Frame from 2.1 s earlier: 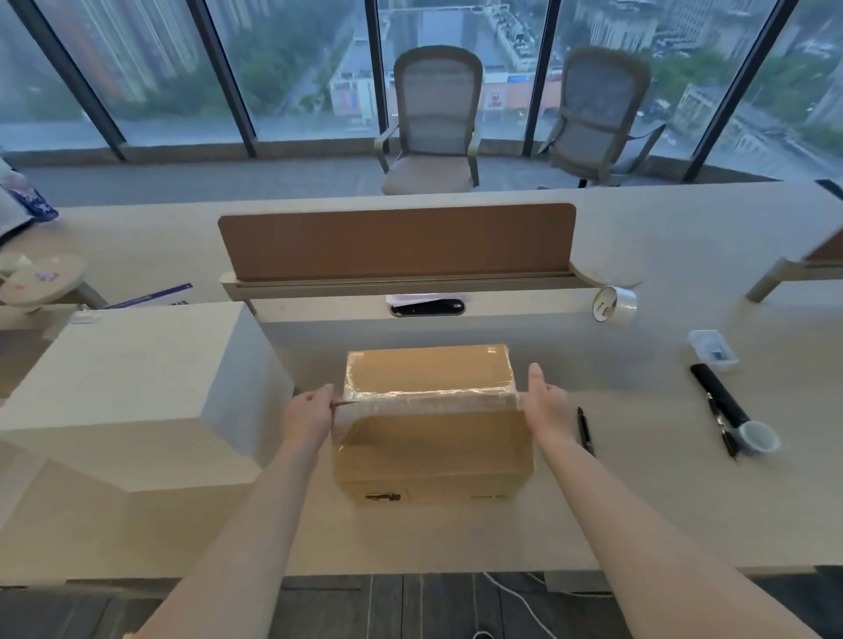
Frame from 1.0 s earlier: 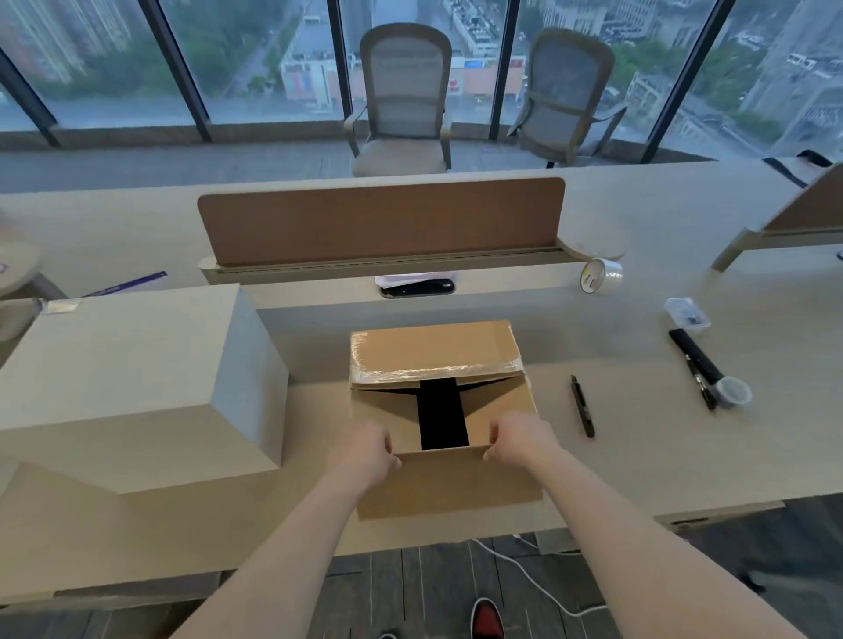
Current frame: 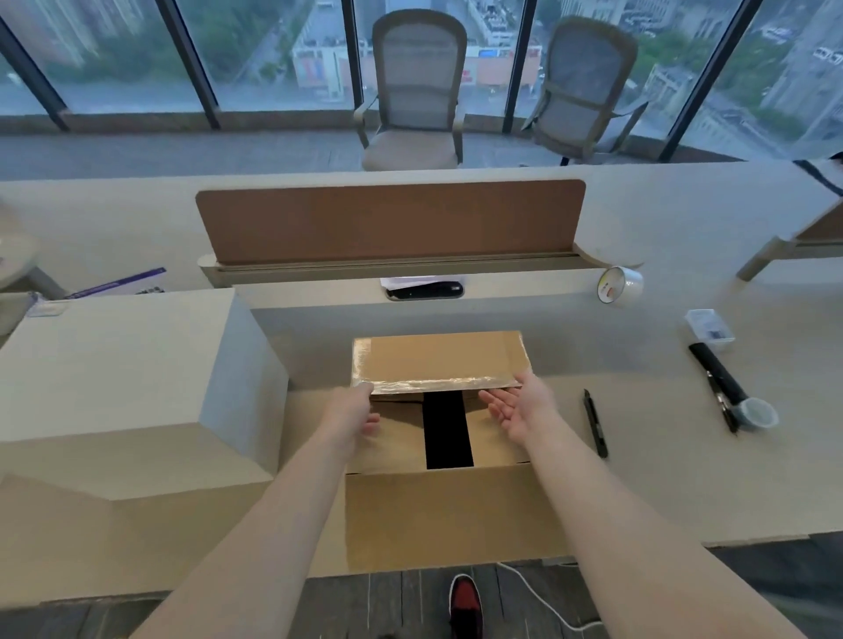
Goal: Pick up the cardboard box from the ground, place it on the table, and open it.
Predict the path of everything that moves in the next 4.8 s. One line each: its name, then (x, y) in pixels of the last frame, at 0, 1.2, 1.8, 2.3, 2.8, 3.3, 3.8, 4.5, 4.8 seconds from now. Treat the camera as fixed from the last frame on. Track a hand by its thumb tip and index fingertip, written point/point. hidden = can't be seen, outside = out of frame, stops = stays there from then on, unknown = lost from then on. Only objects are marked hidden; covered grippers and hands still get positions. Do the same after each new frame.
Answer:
brown cardboard box: (445, 435) (442, 432) (441, 430) (439, 426) (446, 422) (438, 417) (444, 421) (443, 422) (451, 416)
left hand: (368, 386)/(362, 392) (388, 331)/(388, 333) (383, 344)/(382, 332) (432, 421)/(429, 416) (413, 384)/(411, 382) (330, 397)/(333, 392) (351, 405)/(347, 388) (351, 405)/(345, 396) (361, 399)/(356, 400)
right hand: (511, 376)/(497, 384) (457, 327)/(460, 332) (466, 332)/(469, 329) (462, 411)/(458, 399) (474, 387)/(477, 379) (517, 391)/(529, 366) (530, 396)/(542, 372) (546, 391)/(544, 386) (498, 373)/(501, 366)

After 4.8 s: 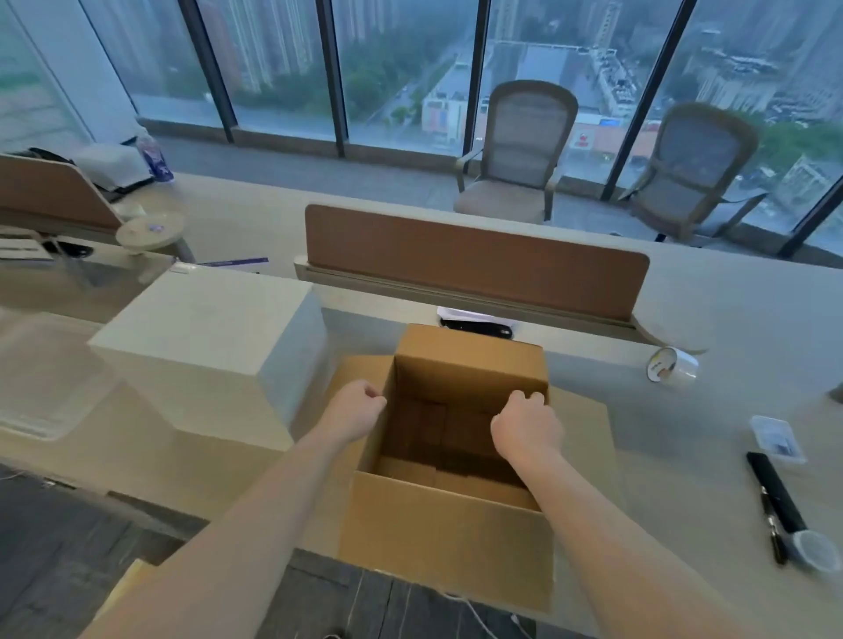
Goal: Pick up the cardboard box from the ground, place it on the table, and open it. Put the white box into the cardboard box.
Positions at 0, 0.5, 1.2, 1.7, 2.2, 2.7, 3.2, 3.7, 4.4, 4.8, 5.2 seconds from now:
white box with small label: (211, 332) (211, 332) (226, 330) (220, 325) (278, 297) (450, 347) (463, 386) (465, 401) (457, 423) stops
left hand: (380, 395)/(376, 397) (240, 293)/(252, 297) (122, 310)/(121, 302) (132, 311)/(127, 302) (183, 269)/(195, 268) (380, 326)/(370, 322) (407, 375)/(392, 369) (407, 392)/(392, 382) (406, 420)/(388, 412) (399, 421)/(386, 419) (381, 424)/(373, 426)
right hand: (508, 408)/(514, 404) (340, 317)/(348, 322) (253, 318)/(300, 320) (235, 321)/(250, 319) (306, 282)/(342, 286) (515, 339)/(532, 338) (542, 384)/(546, 377) (548, 402)/(551, 395) (521, 433)/(525, 429) (531, 445)/(532, 431) (554, 456)/(554, 460)

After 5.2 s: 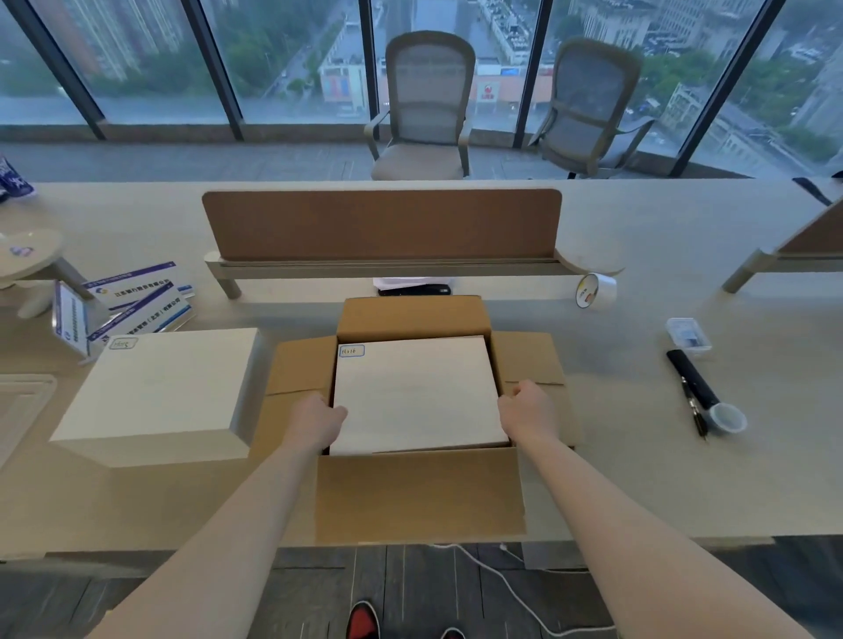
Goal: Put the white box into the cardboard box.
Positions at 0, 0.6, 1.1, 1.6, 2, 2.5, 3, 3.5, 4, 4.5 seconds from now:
left hand: (339, 411)/(331, 415) (322, 446)/(309, 456) (335, 453)/(326, 465) (333, 458)/(332, 468) (330, 453)/(331, 463) (330, 455)/(332, 467) (304, 448)/(301, 449) (307, 454)/(332, 430) (336, 445)/(344, 432) (328, 457)/(320, 471)
right hand: (511, 400)/(511, 404) (525, 445)/(519, 450) (524, 448)/(520, 464) (517, 444)/(510, 449) (516, 450)/(512, 460) (506, 442)/(506, 452) (523, 443)/(516, 452) (541, 449)/(529, 434) (511, 445)/(497, 426) (517, 446)/(518, 458)

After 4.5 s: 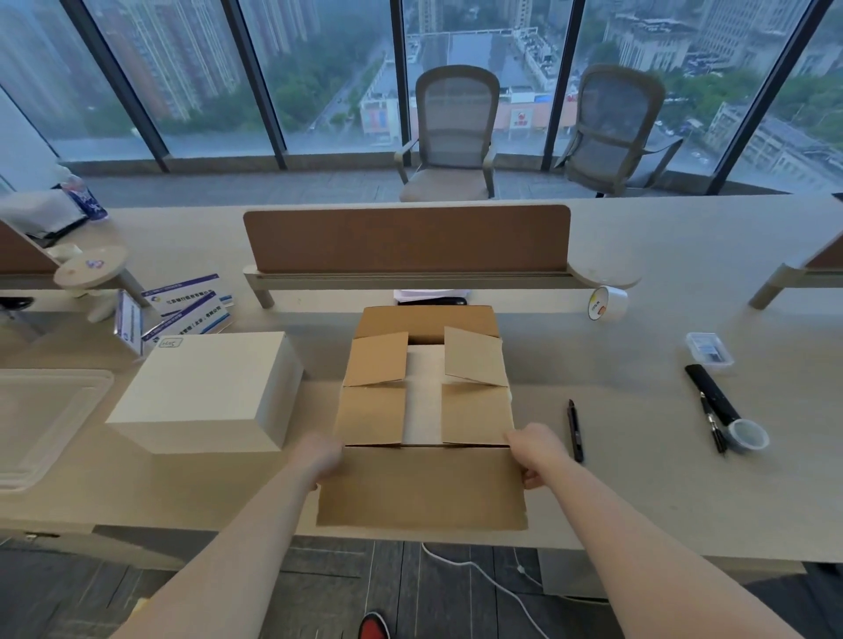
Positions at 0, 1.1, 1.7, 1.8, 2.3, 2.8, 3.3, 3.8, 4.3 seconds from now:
brown cardboard box: (424, 408) (425, 392) (433, 396) (433, 394) (427, 386) (426, 404) stops
left hand: (337, 441)/(330, 455) (347, 365)/(351, 376) (363, 311)/(361, 322) (364, 311)/(362, 320) (344, 289)/(354, 308) (349, 367)/(354, 364) (398, 368)/(394, 352) (401, 370)/(395, 352) (393, 370)/(395, 354)
right hand: (514, 441)/(515, 453) (500, 369)/(494, 377) (480, 313)/(494, 317) (480, 312)/(495, 316) (507, 288)/(496, 318) (482, 354)/(485, 372) (439, 369)/(442, 356) (424, 378)/(434, 352) (430, 380)/(435, 363)

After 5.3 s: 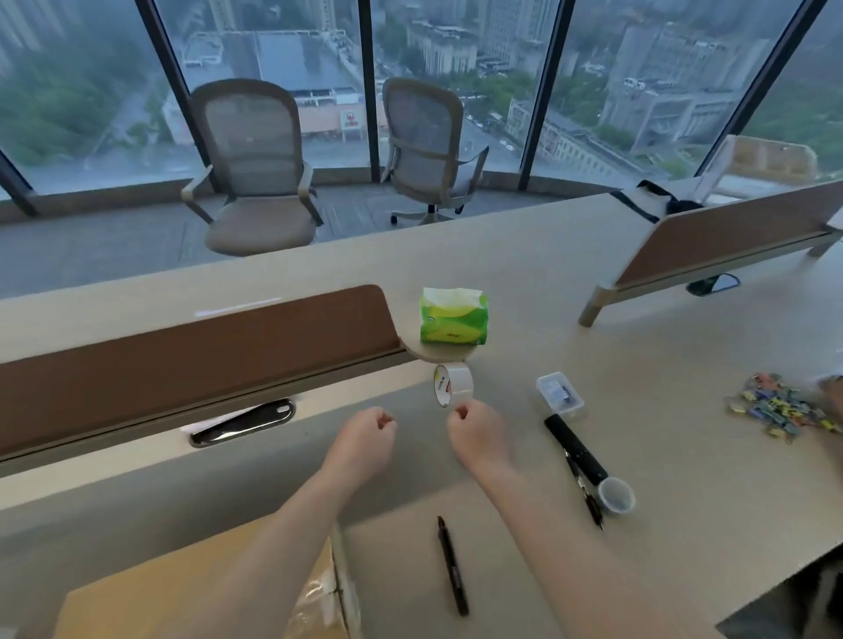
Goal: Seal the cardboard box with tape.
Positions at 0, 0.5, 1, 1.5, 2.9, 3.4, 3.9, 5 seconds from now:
roll of clear tape: (453, 385) (454, 384) (452, 386) (452, 387) (265, 531) outside outside outside
left hand: (390, 423)/(395, 429) (420, 364)/(425, 370) (426, 368)/(429, 374) (449, 354)/(452, 369) (214, 526)/(194, 530) outside outside outside
right hand: (457, 418)/(453, 430) (465, 353)/(465, 359) (456, 357)/(457, 362) (458, 357)/(460, 362) (232, 506)/(258, 513) outside outside outside

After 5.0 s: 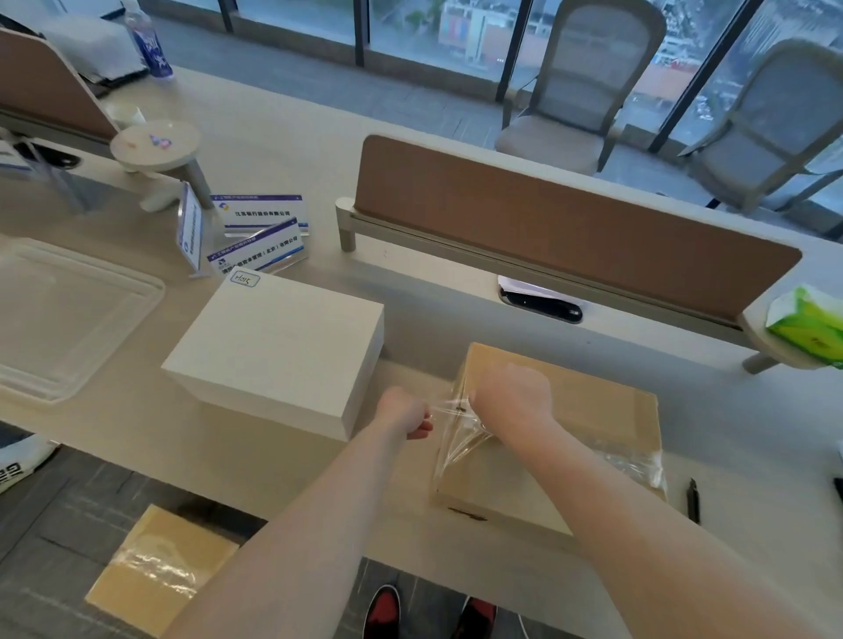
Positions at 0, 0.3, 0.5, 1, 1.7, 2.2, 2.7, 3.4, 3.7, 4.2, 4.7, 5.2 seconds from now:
brown cardboard box: (553, 441) (553, 441) (553, 441) (553, 441) (548, 450) (547, 451) (545, 452) (555, 457) (557, 459) (561, 459) (553, 456) (552, 456)
roll of clear tape: (498, 411) (492, 411) (491, 411) (491, 417) (558, 438) (607, 457) (602, 451) (619, 460) (625, 470) (628, 466) (657, 477) (699, 486)
left hand: (419, 409)/(423, 411) (435, 419)/(436, 422) (438, 420)/(435, 421) (472, 421)/(469, 392) (466, 410)/(468, 391) (454, 419)/(452, 382) (468, 430)/(456, 390) (534, 448)/(473, 391) (554, 466)/(481, 398) (569, 472)/(509, 405) (574, 475)/(512, 409) (573, 473)/(522, 405)
right hand: (501, 389)/(492, 391) (495, 384)/(487, 382) (497, 387)/(490, 385) (478, 380)/(484, 387) (524, 394)/(557, 416) (565, 421)/(610, 438) (568, 416)/(602, 428) (592, 421)/(628, 437) (595, 429)/(629, 445) (599, 430)/(629, 442) (630, 439)/(681, 465) (672, 436)/(733, 464)

